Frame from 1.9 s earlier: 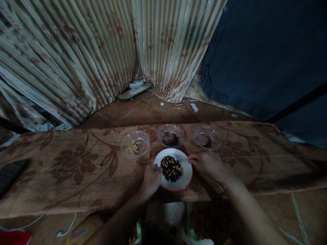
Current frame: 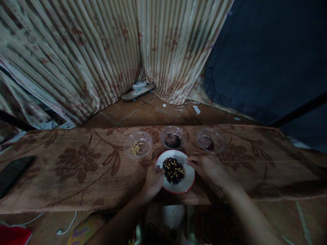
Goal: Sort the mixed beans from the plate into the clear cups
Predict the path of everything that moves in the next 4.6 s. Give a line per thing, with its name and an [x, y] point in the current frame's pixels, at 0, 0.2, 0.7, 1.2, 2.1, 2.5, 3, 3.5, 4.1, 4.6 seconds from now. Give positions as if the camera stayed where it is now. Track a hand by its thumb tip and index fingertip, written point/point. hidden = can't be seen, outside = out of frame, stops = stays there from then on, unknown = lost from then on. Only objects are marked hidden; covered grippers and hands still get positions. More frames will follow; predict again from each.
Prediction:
thin metal tweezers: [185, 162] [185, 162] [186, 161] [189, 144] [187, 160] [186, 160] [186, 159] [186, 160] [189, 142] [187, 159]
right hand: [188, 162]/[186, 165] [188, 163]/[187, 165] [190, 161]/[188, 162] [190, 145]/[188, 145] [190, 160]/[188, 161] [189, 160]/[187, 161] [189, 160]/[187, 161] [190, 160]/[187, 161] [192, 143]/[189, 142] [191, 161]/[188, 161]

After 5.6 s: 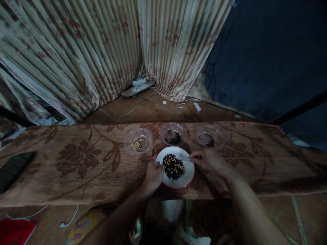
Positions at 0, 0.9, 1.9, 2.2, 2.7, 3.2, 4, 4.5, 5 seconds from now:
thin metal tweezers: [187, 159] [187, 159] [189, 140] [189, 139] [187, 158] [186, 159] [186, 151] [188, 138] [185, 154]
right hand: [190, 159]/[188, 160] [191, 160]/[188, 161] [192, 143]/[189, 141] [192, 141]/[190, 138] [190, 160]/[188, 160] [190, 160]/[188, 161] [191, 152]/[188, 154] [192, 141]/[190, 138] [188, 155]/[185, 156]

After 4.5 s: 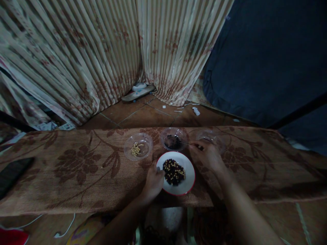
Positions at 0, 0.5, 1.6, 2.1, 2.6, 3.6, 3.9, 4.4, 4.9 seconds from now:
thin metal tweezers: [188, 143] [185, 159] [182, 161] stops
right hand: [192, 146]/[190, 143] [188, 161]/[185, 161] [184, 161]/[183, 165] stops

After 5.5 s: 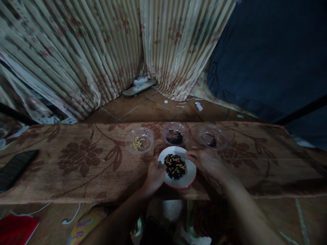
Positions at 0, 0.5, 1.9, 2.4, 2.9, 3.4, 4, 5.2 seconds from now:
thin metal tweezers: [184, 157] [185, 156] [190, 158] [189, 143] [186, 146] [185, 157] [183, 157] [180, 151]
right hand: [187, 156]/[186, 159] [188, 156]/[187, 159] [194, 159]/[192, 161] [193, 145]/[190, 145] [191, 149]/[187, 147] [188, 159]/[185, 160] [185, 159]/[183, 161] [185, 153]/[181, 153]

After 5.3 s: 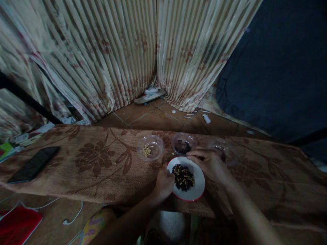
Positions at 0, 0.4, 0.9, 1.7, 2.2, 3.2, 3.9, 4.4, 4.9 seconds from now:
thin metal tweezers: [184, 155] [168, 147] [197, 168] [195, 168] [194, 168] [195, 168] [195, 168] [191, 160] [166, 145]
right hand: [189, 156]/[185, 156] [173, 147]/[170, 145] [200, 170]/[198, 170] [198, 170]/[196, 171] [197, 170]/[196, 173] [198, 171]/[198, 174] [198, 170]/[197, 174] [197, 162]/[192, 162] [170, 146]/[167, 145]

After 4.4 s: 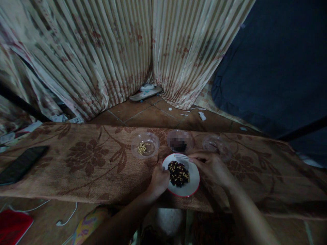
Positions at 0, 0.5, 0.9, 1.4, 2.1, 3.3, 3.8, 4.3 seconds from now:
thin metal tweezers: [186, 157] [161, 143] [187, 160] [186, 162] [184, 163] [184, 162] [171, 151] [178, 150]
right hand: [192, 159]/[188, 160] [165, 143]/[163, 143] [192, 164]/[189, 163] [188, 164]/[187, 167] [187, 165]/[185, 167] [187, 164]/[185, 167] [176, 152]/[172, 152] [183, 153]/[180, 151]

